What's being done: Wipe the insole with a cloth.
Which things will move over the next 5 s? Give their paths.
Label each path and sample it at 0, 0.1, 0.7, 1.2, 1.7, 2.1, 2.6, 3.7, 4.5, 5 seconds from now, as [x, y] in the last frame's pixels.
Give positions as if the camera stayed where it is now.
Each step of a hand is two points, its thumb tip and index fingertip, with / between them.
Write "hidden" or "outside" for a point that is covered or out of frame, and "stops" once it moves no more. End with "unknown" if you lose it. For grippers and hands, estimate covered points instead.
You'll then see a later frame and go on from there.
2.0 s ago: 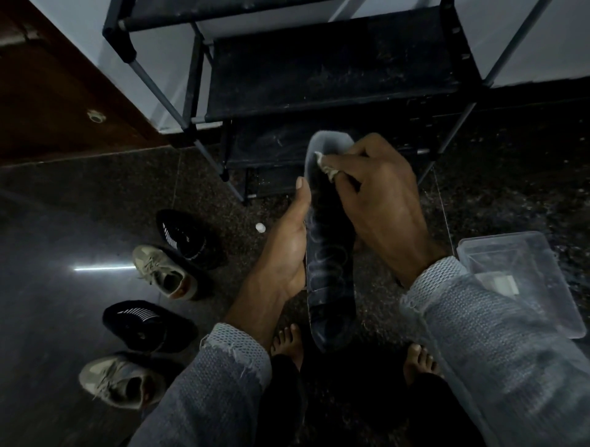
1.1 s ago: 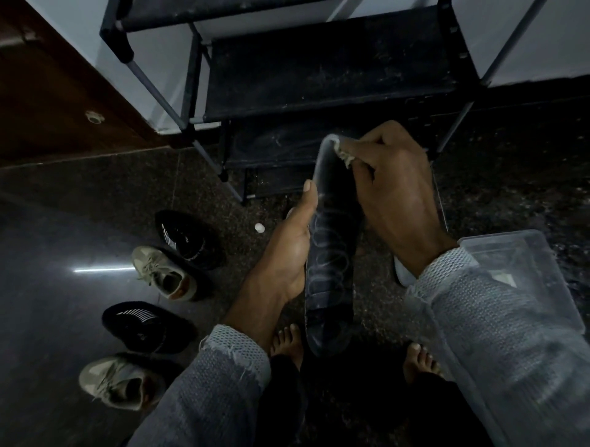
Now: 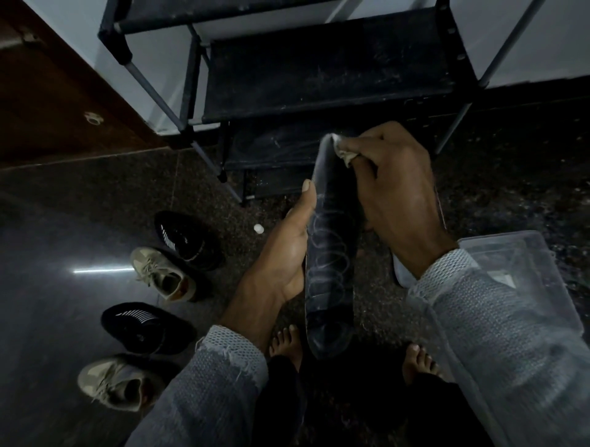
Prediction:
dark grey insole: [330, 245] [329, 246] [327, 239] [315, 241] [316, 241] [320, 243] [318, 244] [312, 241] [307, 240] [306, 238]
small crumpled whitish cloth: [344, 151] [322, 156] [345, 147] [337, 161] [332, 168] [338, 165] [326, 171] [333, 173] [322, 186] [317, 189]
left hand: [317, 185]/[349, 189] [314, 185]/[348, 191] [299, 181]/[341, 187] [292, 179]/[327, 179] [293, 180]/[321, 188] [294, 182]/[324, 182] [300, 177]/[331, 190] [282, 178]/[327, 182] [272, 178]/[311, 180] [274, 181]/[314, 190]
right hand: [355, 148]/[341, 141] [334, 150]/[320, 145] [356, 147]/[343, 135] [340, 164]/[330, 146] [336, 171]/[327, 156] [343, 164]/[332, 153] [328, 173]/[319, 159] [331, 167]/[326, 166] [324, 187]/[314, 181] [316, 190]/[310, 186]

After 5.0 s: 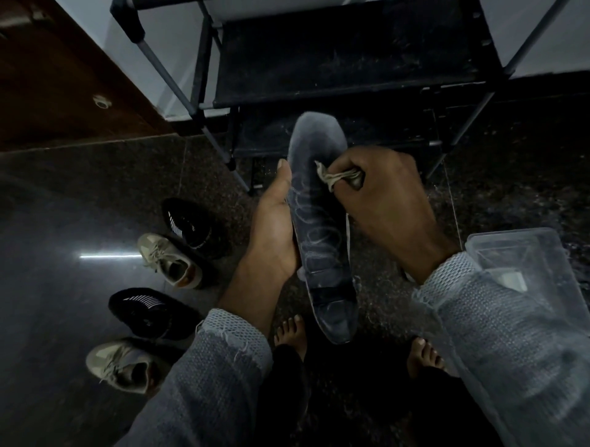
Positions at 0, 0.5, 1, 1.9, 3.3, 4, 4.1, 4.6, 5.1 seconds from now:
dark grey insole: [320, 227] [319, 229] [319, 235] [325, 238] [310, 220] [320, 222] [316, 225] [321, 236] [323, 238]
small crumpled whitish cloth: [334, 176] [321, 182] [313, 180] [324, 174] [317, 204] [329, 177] [319, 192] [315, 188] [317, 182]
left hand: [289, 167]/[329, 178] [287, 170]/[322, 176] [278, 164]/[327, 169] [287, 164]/[341, 175] [286, 163]/[321, 169] [287, 162]/[331, 171] [284, 165]/[329, 172] [292, 168]/[336, 177] [296, 168]/[338, 178]
right hand: [333, 177]/[327, 173] [319, 182]/[312, 177] [315, 180]/[304, 173] [332, 172]/[316, 166] [315, 203]/[310, 203] [332, 177]/[322, 171] [318, 192]/[309, 188] [315, 184]/[302, 177] [321, 179]/[308, 171]

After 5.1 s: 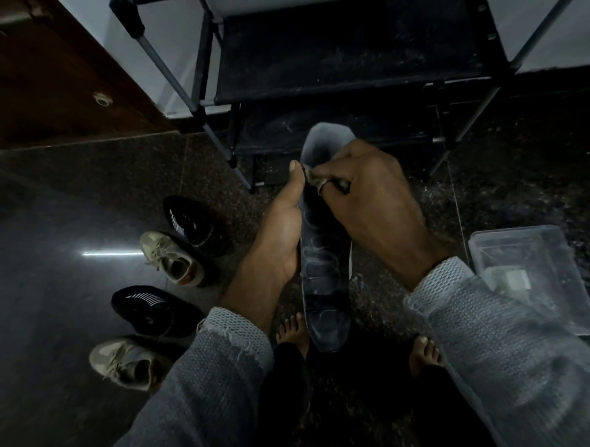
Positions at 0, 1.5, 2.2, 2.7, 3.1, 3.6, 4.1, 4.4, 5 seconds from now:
dark grey insole: [325, 236] [314, 190] [309, 192] [315, 202] [311, 206] [319, 209] [323, 210] [329, 211] [308, 191]
small crumpled whitish cloth: [320, 180] [333, 169] [310, 192] [316, 185] [302, 198] [308, 186] [311, 181] [323, 171] [339, 173]
left hand: [298, 165]/[340, 175] [285, 159]/[330, 171] [277, 161]/[325, 168] [279, 158]/[327, 164] [275, 157]/[325, 168] [273, 156]/[332, 169] [282, 159]/[336, 170] [295, 162]/[347, 171] [279, 156]/[325, 163]
right hand: [323, 176]/[310, 169] [339, 168]/[327, 162] [321, 188]/[307, 187] [323, 183]/[310, 179] [308, 195]/[296, 192] [307, 185]/[300, 184] [315, 181]/[305, 178] [329, 169]/[316, 164] [334, 170]/[332, 168]

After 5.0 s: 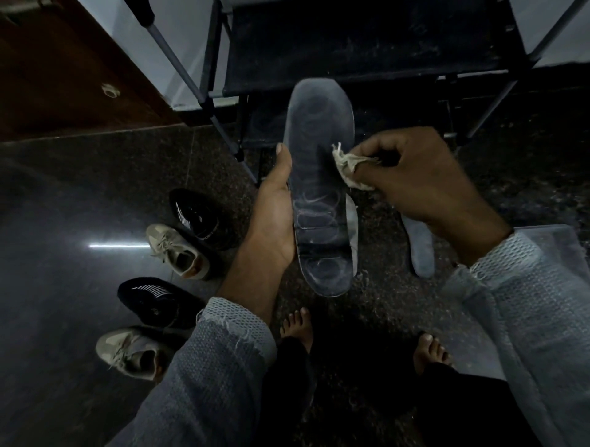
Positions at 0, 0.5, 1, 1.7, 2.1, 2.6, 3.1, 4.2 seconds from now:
dark grey insole: [318, 184] [326, 162] [326, 162] [321, 166] [319, 165] [321, 165] [326, 164] [330, 166]
small crumpled whitish cloth: [350, 166] [354, 156] [347, 162] [327, 196] [323, 198] [317, 196] [316, 193] [320, 178]
left hand: [290, 148]/[336, 156] [303, 148]/[342, 164] [300, 146]/[345, 161] [293, 151]/[339, 161] [289, 155]/[337, 163] [294, 153]/[337, 160] [297, 153]/[339, 159] [299, 155]/[345, 164]
right hand: [346, 163]/[344, 160] [352, 156]/[349, 153] [348, 156]/[342, 159] [327, 193]/[320, 193] [322, 198]/[317, 198] [318, 194]/[309, 193] [315, 188]/[310, 190] [312, 172]/[313, 183]

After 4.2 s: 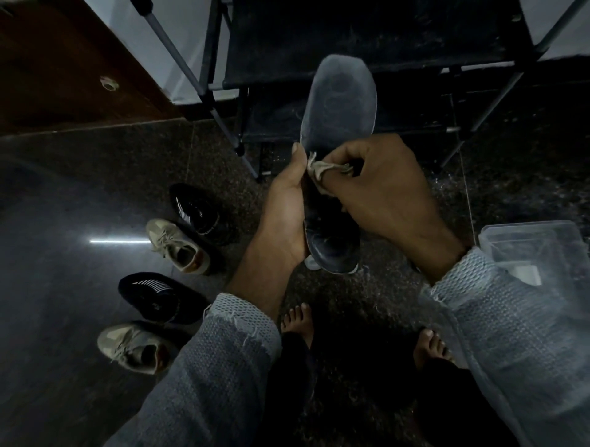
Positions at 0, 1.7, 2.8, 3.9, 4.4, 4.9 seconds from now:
dark grey insole: [333, 159] [311, 134] [304, 129] [283, 129] [283, 130] [278, 128]
small crumpled whitish cloth: [323, 170] [339, 161] [330, 167] [297, 192] [308, 194] [314, 200]
left hand: [301, 147]/[348, 157] [289, 140]/[328, 146] [286, 142]/[326, 150] [251, 139]/[297, 134] [256, 138]/[301, 131] [249, 141]/[292, 129]
right hand: [314, 165]/[315, 176] [337, 158]/[335, 160] [332, 165]/[326, 167] [301, 193]/[297, 192] [312, 195]/[308, 195] [313, 199]/[311, 197]

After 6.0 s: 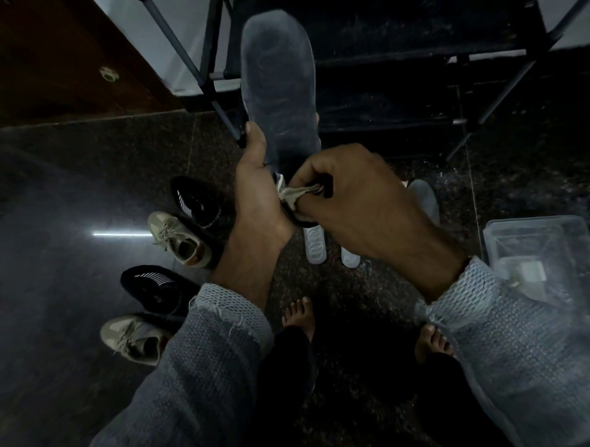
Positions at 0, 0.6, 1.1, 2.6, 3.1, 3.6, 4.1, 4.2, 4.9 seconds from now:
dark grey insole: [286, 120] [311, 111] [322, 115] [326, 143] [323, 144] [341, 152] [335, 177] [333, 178] [343, 184]
small crumpled whitish cloth: [292, 193] [311, 162] [347, 142] [344, 146] [339, 147] [364, 134] [352, 145] [340, 150] [348, 142]
left hand: [278, 279]/[270, 271] [287, 137]/[332, 144] [299, 138]/[346, 146] [296, 135]/[348, 134] [295, 135]/[348, 135] [319, 139]/[357, 141] [313, 138]/[337, 139] [313, 136]/[336, 144] [319, 140]/[355, 144]
right hand: [290, 194]/[287, 194] [313, 158]/[308, 164] [347, 145]/[343, 141] [351, 147]/[343, 145] [346, 148]/[338, 146] [369, 137]/[363, 130] [360, 146]/[356, 142] [347, 145]/[342, 148] [357, 137]/[350, 141]

